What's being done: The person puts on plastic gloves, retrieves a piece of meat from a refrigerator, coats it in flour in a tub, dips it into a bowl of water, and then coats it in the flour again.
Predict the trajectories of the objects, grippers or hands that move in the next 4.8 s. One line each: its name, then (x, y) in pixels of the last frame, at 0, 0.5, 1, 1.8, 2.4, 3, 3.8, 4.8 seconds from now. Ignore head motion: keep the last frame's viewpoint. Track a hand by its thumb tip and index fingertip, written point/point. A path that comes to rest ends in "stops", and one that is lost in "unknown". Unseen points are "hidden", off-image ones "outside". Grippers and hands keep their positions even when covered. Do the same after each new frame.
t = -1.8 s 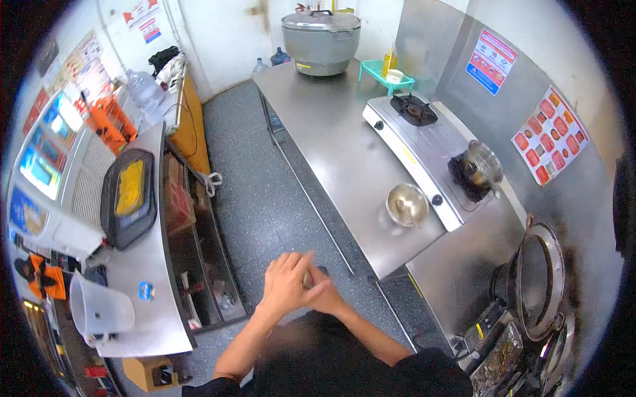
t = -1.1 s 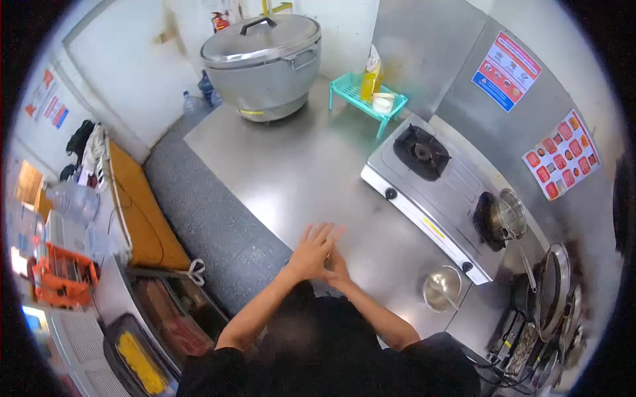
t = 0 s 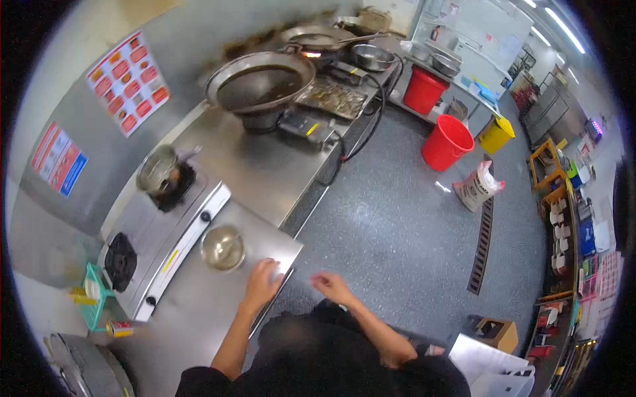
left hand: (281, 277)/(277, 265) (367, 215)/(366, 209) (405, 129)/(403, 127) (421, 217)/(420, 223) (378, 189)/(373, 194) (376, 204)/(371, 208) (407, 149)/(405, 153) (526, 177)/(523, 177)
right hand: (313, 288)/(311, 283) (391, 226)/(392, 224) (436, 199)/(436, 207) (366, 78)/(365, 84) (366, 80)/(366, 80) (372, 85)/(373, 90) (475, 203)/(475, 211) (525, 234)/(525, 236)

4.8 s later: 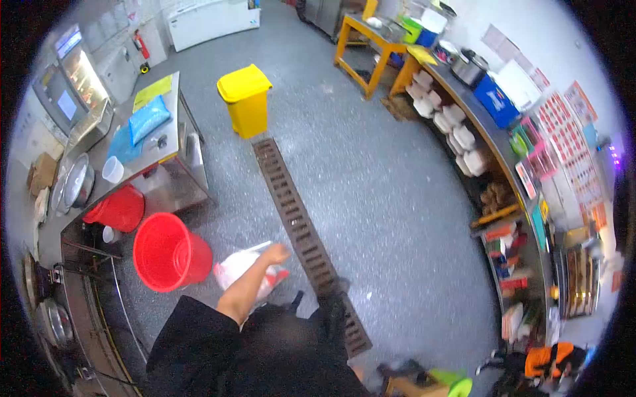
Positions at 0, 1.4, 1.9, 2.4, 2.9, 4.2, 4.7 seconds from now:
left hand: (289, 254)/(285, 251) (329, 60)/(326, 60) (298, 86)/(300, 91) (249, 39)/(247, 42) (227, 58)/(226, 61) (131, 87)/(133, 89) unknown
right hand: (353, 359)/(355, 360) (370, 95)/(372, 97) (324, 32)/(325, 33) (283, 37)/(285, 38) (233, 31)/(233, 30) (72, 55)/(71, 55) unknown

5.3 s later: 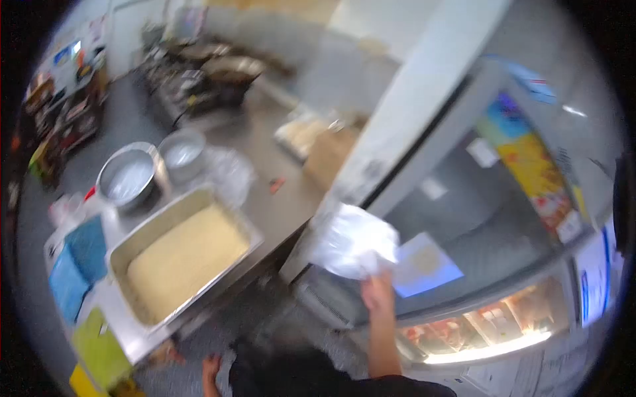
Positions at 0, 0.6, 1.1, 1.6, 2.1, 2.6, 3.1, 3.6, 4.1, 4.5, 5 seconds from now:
pack of disposable plastic gloves: (356, 241) (288, 182) (281, 176) (283, 189) (289, 188) (286, 194) stops
left hand: (218, 356)/(219, 356) (223, 351)/(218, 350) (254, 198)/(247, 184) (275, 178)/(273, 181) (267, 156)/(267, 159) (263, 163)/(260, 163) (265, 169)/(266, 168) (190, 267)/(189, 268) outside outside unknown
right hand: (376, 265)/(378, 256) (286, 197)/(287, 191) (285, 173)/(285, 168) (298, 201)/(294, 204) (299, 182)/(302, 184) (312, 168)/(316, 169) (273, 174)/(270, 175) (195, 270)/(202, 260) outside outside unknown

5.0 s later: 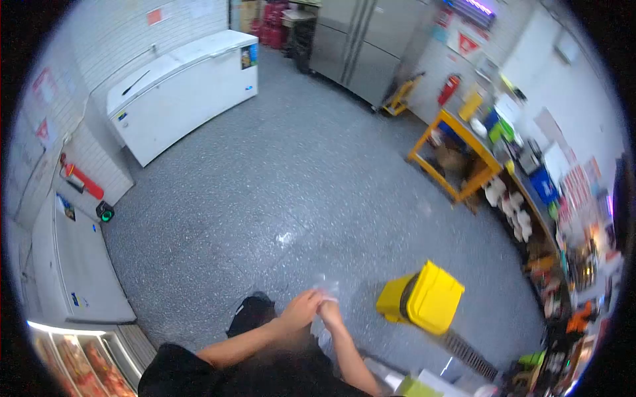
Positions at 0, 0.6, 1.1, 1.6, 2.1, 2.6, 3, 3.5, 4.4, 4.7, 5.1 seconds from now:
left hand: (320, 308)/(320, 303) (270, 170)/(267, 170) (251, 125)/(253, 126) (186, 139)/(187, 145) (198, 336)/(199, 343) (263, 363)/(262, 360) outside outside unknown
right hand: (320, 296)/(315, 290) (284, 141)/(264, 146) (242, 108)/(235, 126) (174, 168)/(176, 173) (178, 218)/(176, 219) (102, 359)/(100, 356) unknown

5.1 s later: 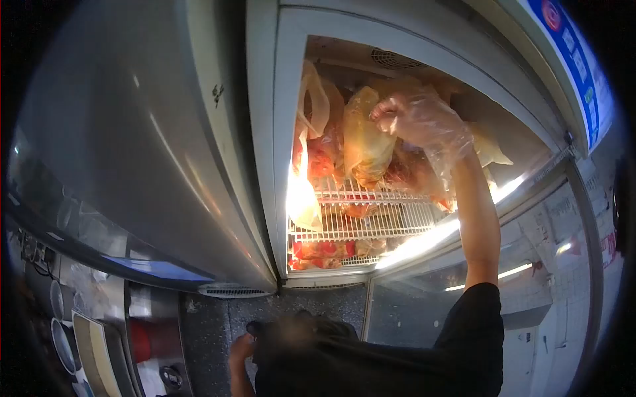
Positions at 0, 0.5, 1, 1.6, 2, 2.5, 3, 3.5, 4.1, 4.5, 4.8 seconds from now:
yellowish plastic bag of meat: (367, 137) (367, 138) (374, 139) (376, 140) (370, 146) (371, 146) (370, 145) (371, 149) (375, 146) stops
left hand: (258, 343)/(252, 337) (268, 325)/(262, 319) (271, 330)/(266, 324) (275, 324)/(269, 317) (273, 331)/(268, 325) (268, 334)/(263, 329) (263, 333)/(258, 328) (268, 334)/(263, 329) (273, 329)/(267, 324) (270, 335)/(265, 330) (269, 334)/(264, 329)
right hand: (388, 121)/(379, 111) (382, 120)/(379, 112) (393, 97)/(388, 93) (403, 84)/(402, 88) (377, 132)/(368, 123) (375, 119)/(375, 117) (375, 129)/(361, 123) (392, 149)/(373, 130) (379, 133)/(370, 125) (383, 140)/(367, 126) (378, 130)/(368, 121)

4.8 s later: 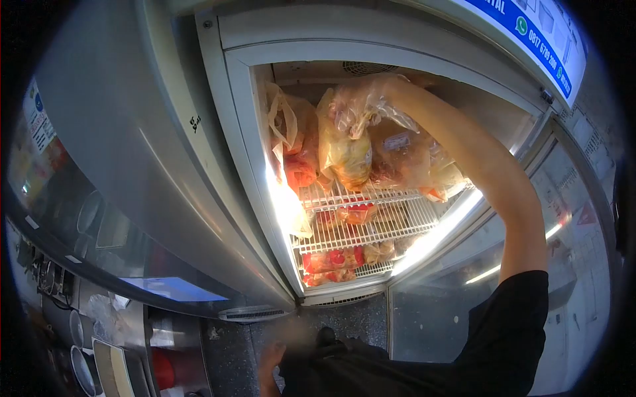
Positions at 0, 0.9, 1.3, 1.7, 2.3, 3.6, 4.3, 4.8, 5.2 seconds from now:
glass refrigerator door: (489, 266) (489, 266) (518, 375) (443, 340) hidden hidden hidden hidden hidden
left hand: (284, 347)/(280, 343) (287, 351)/(289, 344) outside (430, 382)/(437, 373) outside unknown
right hand: (345, 132)/(338, 127) (428, 380)/(433, 364) unknown

